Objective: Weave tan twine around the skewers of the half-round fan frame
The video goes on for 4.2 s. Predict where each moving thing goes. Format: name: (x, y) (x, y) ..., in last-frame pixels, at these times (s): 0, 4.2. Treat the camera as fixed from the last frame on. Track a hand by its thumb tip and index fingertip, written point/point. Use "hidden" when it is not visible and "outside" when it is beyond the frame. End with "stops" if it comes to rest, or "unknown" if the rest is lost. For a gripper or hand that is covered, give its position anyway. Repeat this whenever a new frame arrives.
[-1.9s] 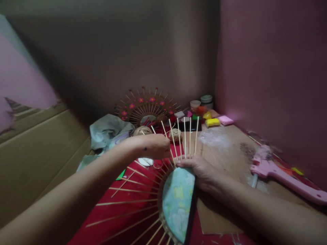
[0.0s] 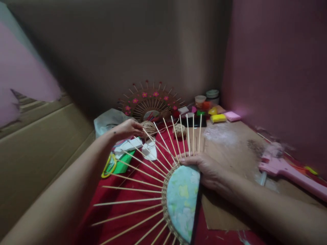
half-round fan frame with skewers: (175, 195) (171, 184)
left hand: (145, 133)/(146, 135) (145, 155)/(152, 151)
right hand: (180, 163)/(177, 158) (185, 155)/(181, 148)

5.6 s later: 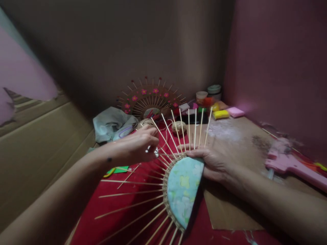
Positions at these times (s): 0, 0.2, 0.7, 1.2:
tan twine strand: (160, 150) (153, 141) stops
left hand: (155, 151)/(150, 155) (140, 135)/(138, 141) (135, 132)/(137, 134) (137, 132)/(140, 132)

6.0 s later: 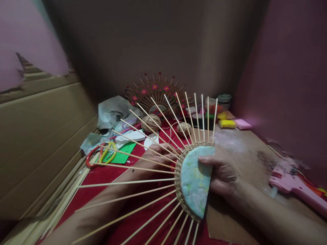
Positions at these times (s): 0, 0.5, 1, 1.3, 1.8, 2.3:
tan twine strand: hidden hidden (167, 131) (161, 130) (160, 129) (156, 129)
right hand: (198, 161)/(194, 155) (196, 158)/(193, 154) (194, 158)/(191, 152) (194, 158)/(191, 151) stops

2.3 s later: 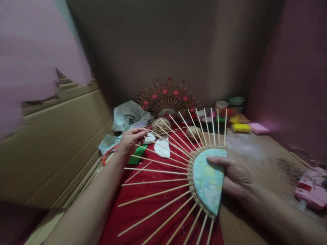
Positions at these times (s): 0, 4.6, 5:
half-round fan frame with skewers: (200, 177) (203, 171) (203, 170)
tan twine strand: (167, 132) (180, 135) (174, 134)
left hand: (148, 133)/(149, 132) (165, 154)/(165, 153) (154, 149)/(153, 146)
right hand: (204, 160)/(202, 154) (212, 162)/(202, 148) (211, 162)/(204, 149)

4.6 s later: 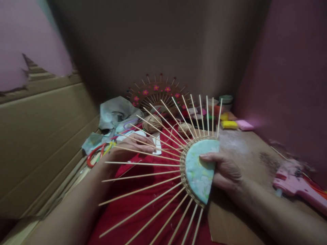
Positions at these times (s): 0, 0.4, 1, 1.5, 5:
half-round fan frame with skewers: (192, 168) (192, 167) (192, 167) (192, 166) (194, 157)
tan twine strand: (170, 132) (165, 131) (158, 130) (156, 129) hidden
left hand: (154, 152)/(155, 151) (143, 147)/(142, 144) (133, 131)/(132, 137) (130, 133)/(130, 130) unknown
right hand: (201, 159)/(192, 145) (200, 158)/(194, 146) (199, 157)/(198, 148) (199, 156)/(196, 143) (203, 166)/(189, 145)

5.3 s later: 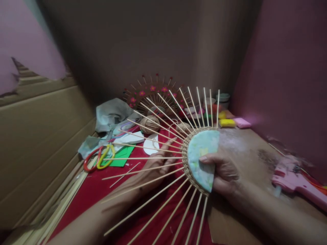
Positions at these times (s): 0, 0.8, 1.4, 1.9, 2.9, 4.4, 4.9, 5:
half-round fan frame with skewers: (194, 157) (196, 155) (197, 151) (198, 150) (199, 150) (195, 155) stops
tan twine strand: (165, 136) (164, 135) (164, 134) (156, 140) (173, 141) hidden hidden hidden
right hand: (201, 162)/(190, 143) (200, 159)/(192, 143) (200, 154)/(200, 144) (201, 152)/(198, 135) (202, 153)/(197, 138) (201, 159)/(194, 148) (200, 157)/(198, 148) (201, 157)/(198, 148)

